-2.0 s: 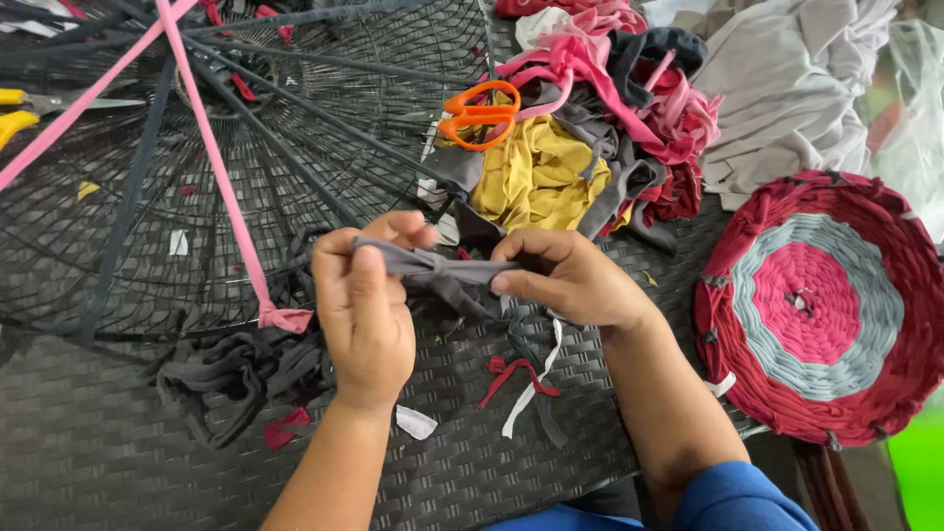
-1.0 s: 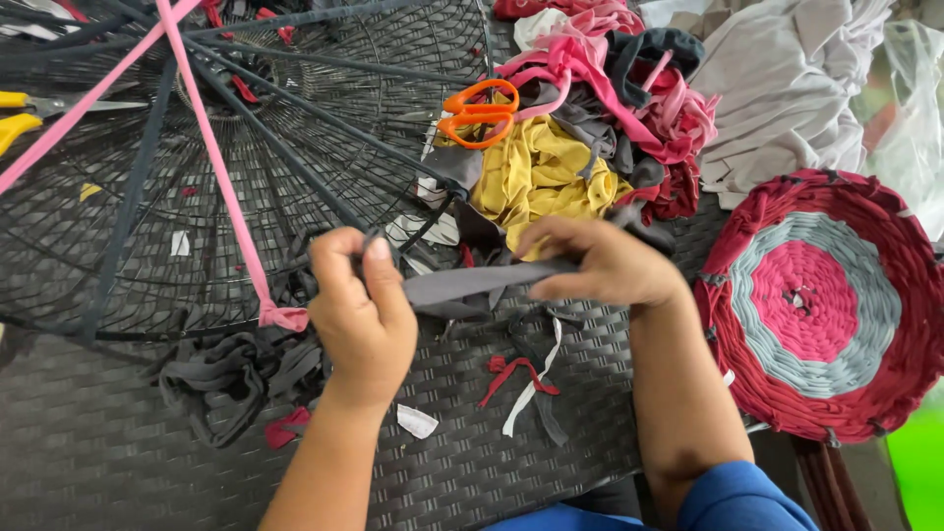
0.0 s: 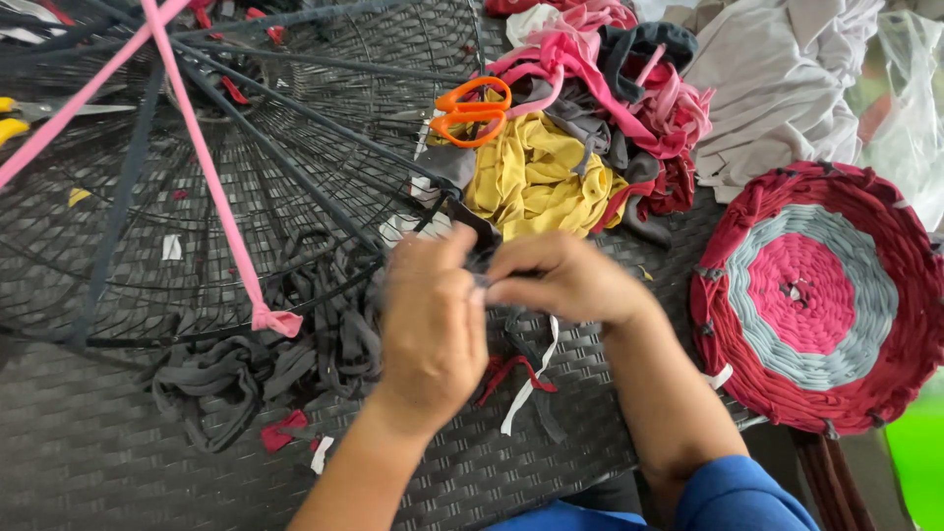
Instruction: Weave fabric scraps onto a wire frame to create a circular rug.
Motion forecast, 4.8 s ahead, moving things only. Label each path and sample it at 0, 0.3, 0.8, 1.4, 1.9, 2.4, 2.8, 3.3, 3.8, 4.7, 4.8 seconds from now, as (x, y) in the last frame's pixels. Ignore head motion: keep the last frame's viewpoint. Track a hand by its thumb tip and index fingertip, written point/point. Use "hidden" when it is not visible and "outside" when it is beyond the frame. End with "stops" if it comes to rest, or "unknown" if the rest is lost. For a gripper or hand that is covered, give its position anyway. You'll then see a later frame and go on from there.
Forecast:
long gray fabric strip: (481, 280) (469, 305) (470, 269) (472, 240) (478, 233) (475, 230) (469, 232) (546, 258) (482, 269) (491, 273) (489, 274)
left hand: (479, 274)/(479, 264) (437, 261)/(426, 253) (374, 239)/(367, 241) (357, 236)/(353, 240) (358, 234)/(350, 234) (355, 232)/(348, 238) (343, 233)/(335, 234) (500, 280)/(493, 277) (467, 266)/(467, 257) (473, 272)/(481, 261) (475, 267)/(485, 261)
right hand: (491, 299)/(487, 295) (501, 322)/(473, 301) (554, 229)/(545, 214) (582, 173)/(569, 164) (581, 165)/(575, 153) (585, 181)/(583, 160) (574, 187)/(573, 166) (649, 145)/(644, 139) (500, 253)/(488, 238) (490, 269)/(482, 240) (485, 266)/(483, 253)

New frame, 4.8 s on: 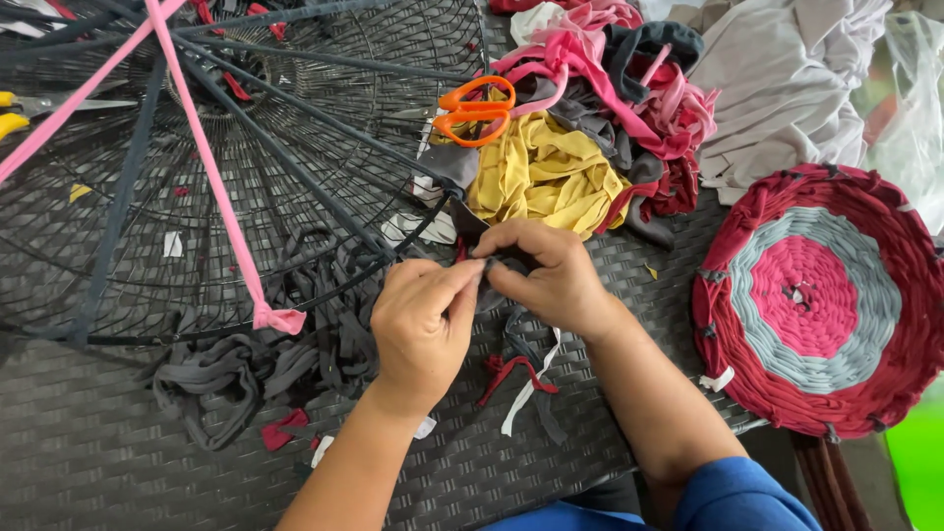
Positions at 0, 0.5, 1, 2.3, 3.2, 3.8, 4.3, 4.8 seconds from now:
long gray fabric strip: (488, 274) (477, 284) (463, 291) (481, 264) (474, 232) (487, 277) (465, 251) (464, 245)
left hand: (475, 268)/(485, 261) (462, 273)/(471, 264) (366, 249)/(387, 247) (408, 250)/(417, 252) (375, 235)/(378, 235) (477, 281)/(475, 264) (458, 252)/(451, 252) (459, 254)/(455, 253)
right hand: (484, 266)/(482, 253) (479, 267)/(474, 263) (497, 262)/(488, 254) (523, 244)/(505, 231) (547, 230)/(534, 220) (512, 260)/(499, 258) (467, 264)/(480, 246) (474, 248)/(478, 234)

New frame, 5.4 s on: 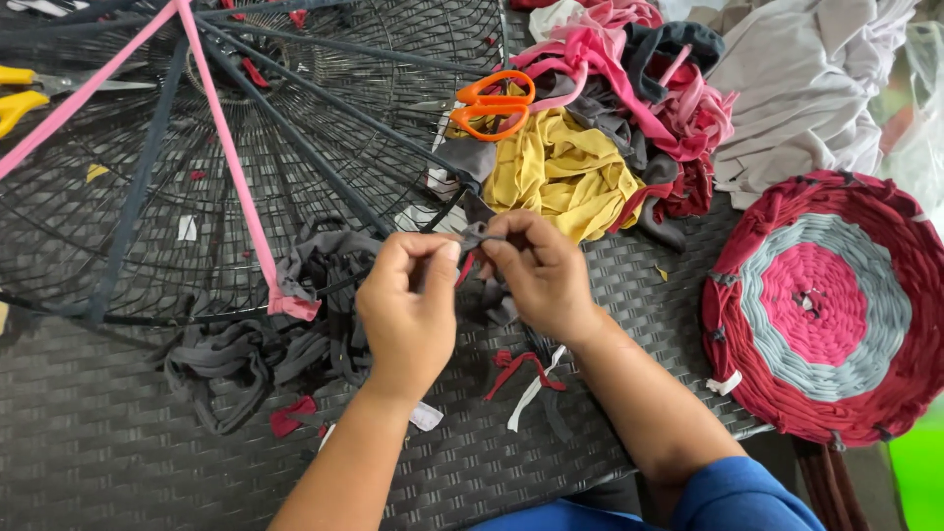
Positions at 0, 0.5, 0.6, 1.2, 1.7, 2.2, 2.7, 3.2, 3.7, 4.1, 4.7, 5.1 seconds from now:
long gray fabric strip: (474, 239) (486, 253) (492, 252) (499, 275) (475, 240) (483, 246) (492, 253) (503, 266) (523, 264) (519, 250) (527, 262) (521, 256)
left hand: (449, 247)/(454, 246) (478, 260)/(495, 273) (478, 257)/(493, 274) (488, 277)/(487, 262) (479, 256)/(471, 240) (454, 252)/(469, 254) (485, 271)/(487, 262) (492, 290)/(509, 273) (481, 276)/(492, 273) (471, 274)/(477, 284) (500, 280)/(488, 316) (470, 279)/(469, 320)
right hand: (489, 240)/(488, 240) (494, 242)/(495, 247) (507, 226)/(500, 235) (507, 247)/(505, 250) (487, 247)/(489, 230) (502, 230)/(505, 229) (517, 244)/(513, 249) (505, 231)/(498, 240) (552, 201)/(565, 223) (575, 179)/(587, 216) (572, 189)/(549, 218) (582, 163)/(526, 188)

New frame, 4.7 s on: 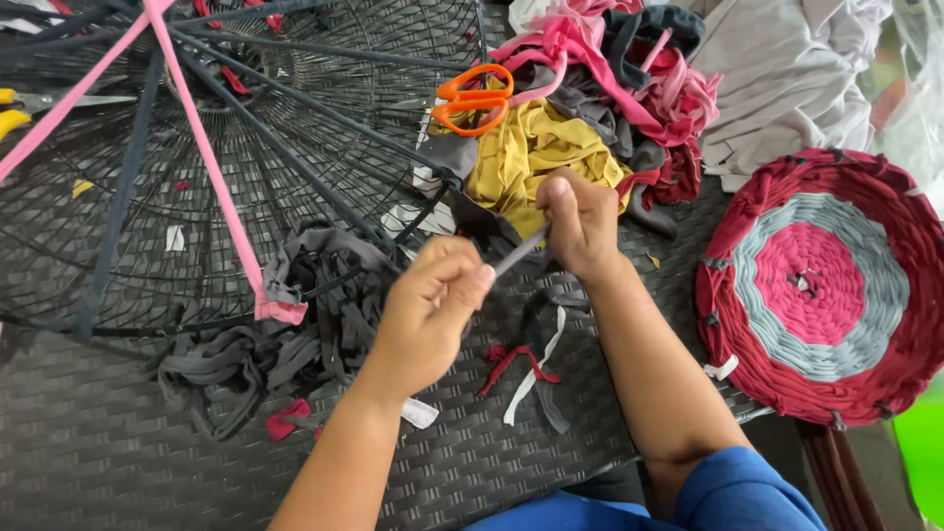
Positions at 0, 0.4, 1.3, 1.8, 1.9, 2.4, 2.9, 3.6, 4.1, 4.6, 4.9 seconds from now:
long gray fabric strip: (516, 255) (510, 249) (518, 215) (480, 242) (498, 229) (543, 232) (524, 232) (470, 296) (486, 243) (506, 209) (519, 207)
left hand: (487, 273)/(478, 311) (457, 274)/(459, 315) (485, 273)/(462, 300) (491, 261)/(488, 256) (478, 254)/(471, 296) (547, 317)/(523, 356) (503, 283)/(473, 215) (461, 249)/(457, 251) (467, 276)/(482, 283) (431, 252)/(445, 319) (452, 252)/(464, 314)
right hand: (559, 180)/(539, 210) (568, 153)/(515, 181) (556, 81)/(543, 69) (483, 185)/(440, 165) (514, 161)/(468, 165) (560, 82)/(539, 108) (562, 131)/(526, 147) (455, 206)/(423, 156) (514, 179)/(473, 154) (558, 51)/(536, 30) (569, 59)/(554, 47)

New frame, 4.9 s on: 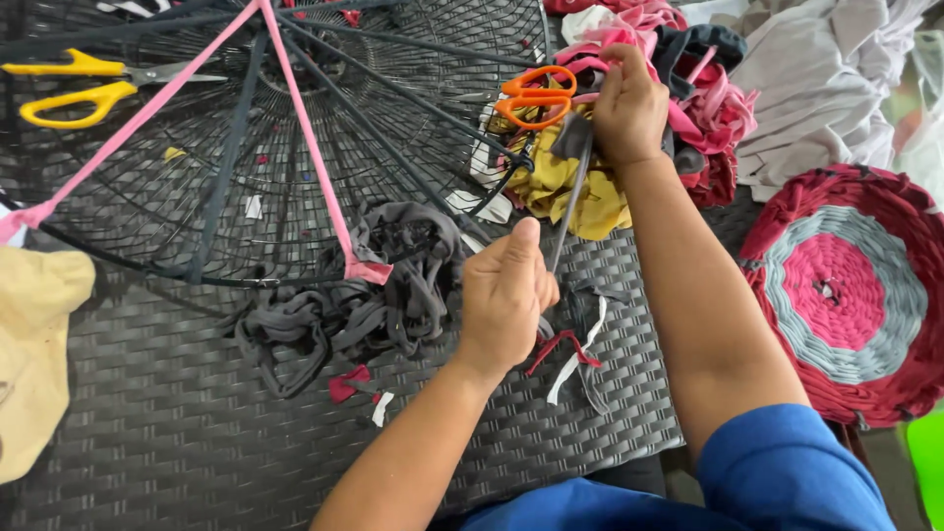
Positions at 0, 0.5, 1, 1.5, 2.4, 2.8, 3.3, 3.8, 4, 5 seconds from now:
long gray fabric strip: (571, 199) (560, 217) (572, 206) (607, 201) (532, 226) (523, 190) (581, 176) (616, 201) (614, 205) (593, 188)
left hand: (523, 229)/(528, 289) (576, 251)/(544, 183) (541, 231)/(521, 257) (584, 289)/(568, 297) (543, 237)/(544, 227) (488, 211)/(493, 204) (548, 249)/(542, 258) (583, 297)/(565, 307) (585, 302)/(570, 308) (531, 242)/(525, 281)
right hand: (617, 68)/(604, 56) (559, 170)/(546, 138) (625, 125)/(585, 139) (657, 58)/(647, 50) (518, 184)/(493, 157) (558, 193)/(556, 205) (632, 113)/(627, 139) (652, 115)/(656, 134) (649, 116)/(650, 138) (685, 63)/(687, 79)

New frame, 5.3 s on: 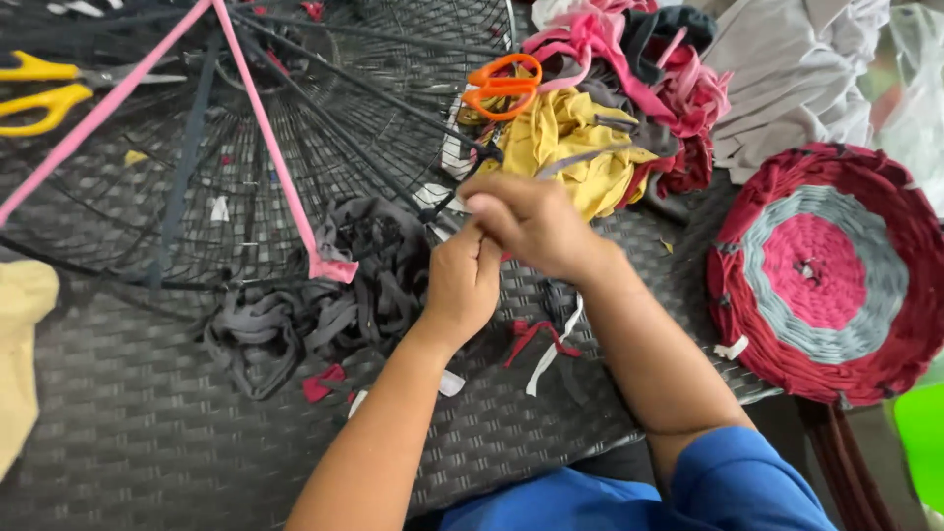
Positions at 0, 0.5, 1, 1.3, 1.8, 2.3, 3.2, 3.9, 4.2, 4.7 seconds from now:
long gray fabric strip: (553, 168) (516, 218) (560, 202) (493, 211) (569, 123) (545, 192) (525, 197) (577, 176) (544, 158) (548, 184)
left hand: (492, 229)/(502, 250) (506, 235)/(496, 245) (518, 239)/(507, 259) (493, 231)/(490, 252) (488, 225)/(495, 239) (536, 248)/(540, 268) (524, 236)/(521, 255) (552, 260)/(543, 272) (519, 236)/(514, 247) (541, 250)/(523, 267)
right hand: (472, 206)/(461, 192) (505, 163)/(507, 138) (644, 105)/(654, 96) (492, 175)/(501, 173) (485, 191)/(451, 183) (571, 57)/(561, 79) (534, 149)/(502, 175) (672, 27)/(665, 55) (655, 46)/(587, 50) (651, 106)/(607, 133)

